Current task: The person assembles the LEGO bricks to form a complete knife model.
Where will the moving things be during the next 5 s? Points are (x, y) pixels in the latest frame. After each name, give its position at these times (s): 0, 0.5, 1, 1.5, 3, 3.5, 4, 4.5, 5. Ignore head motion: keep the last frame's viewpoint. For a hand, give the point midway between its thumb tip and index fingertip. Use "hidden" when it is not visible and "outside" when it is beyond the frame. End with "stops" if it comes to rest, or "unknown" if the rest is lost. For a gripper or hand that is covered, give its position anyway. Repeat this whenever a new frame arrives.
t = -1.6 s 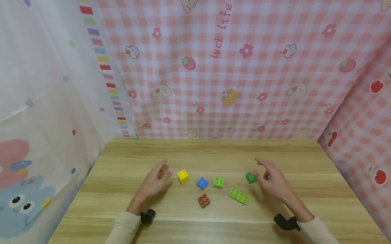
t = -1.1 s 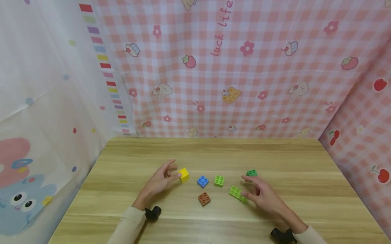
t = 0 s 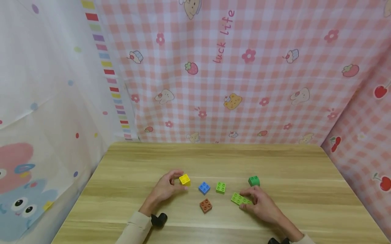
long lime green plate: (241, 200) (241, 200) (236, 189) (227, 170) (187, 176) stops
right hand: (237, 196) (237, 196) (232, 188) (222, 168) (185, 174) stops

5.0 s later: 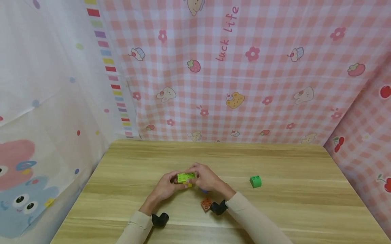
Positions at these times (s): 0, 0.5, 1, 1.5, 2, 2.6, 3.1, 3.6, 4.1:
right hand: (185, 175) (185, 175) (185, 175) (186, 175) (186, 176) (203, 171) (215, 175) (218, 179) (218, 182)

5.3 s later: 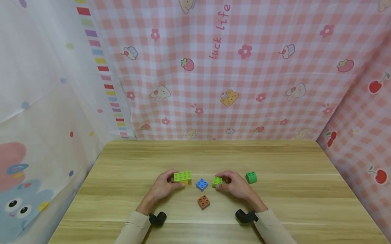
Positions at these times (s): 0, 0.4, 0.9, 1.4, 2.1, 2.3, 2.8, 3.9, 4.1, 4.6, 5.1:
lime green square brick: (218, 181) (215, 175) (203, 168) (190, 167) (183, 171) (182, 172) stops
right hand: (214, 180) (211, 174) (200, 167) (188, 167) (182, 170) stops

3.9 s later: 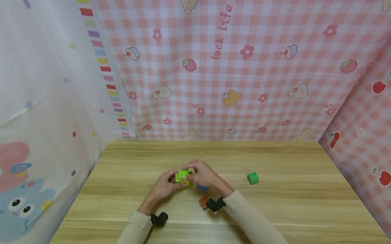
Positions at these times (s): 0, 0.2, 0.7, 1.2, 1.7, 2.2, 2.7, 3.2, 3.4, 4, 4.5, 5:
right hand: (182, 172) (182, 172) (182, 172) (182, 172) (183, 172) (183, 172) (183, 172) (183, 171) (186, 170) (202, 181) (204, 193) (204, 196)

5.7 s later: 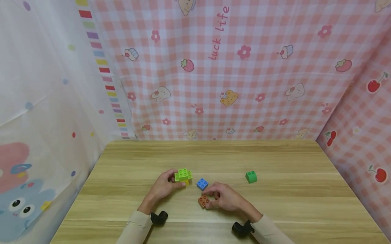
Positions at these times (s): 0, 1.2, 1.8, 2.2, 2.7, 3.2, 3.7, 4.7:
brown square brick: (204, 201) (204, 200) (203, 193) (201, 185) (195, 175) (190, 169) (185, 165) (183, 169)
right hand: (203, 197) (203, 196) (201, 190) (199, 182) (193, 174) (189, 167) (184, 164) (181, 168)

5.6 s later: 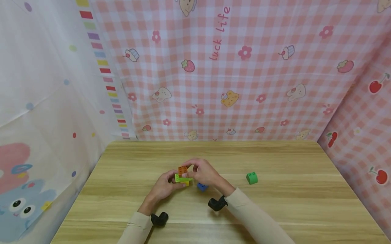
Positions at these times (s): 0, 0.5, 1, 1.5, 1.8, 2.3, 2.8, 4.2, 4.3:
right hand: (181, 169) (182, 170) (181, 170) (181, 170) (182, 170) (182, 170) (186, 167) (199, 180) (199, 181)

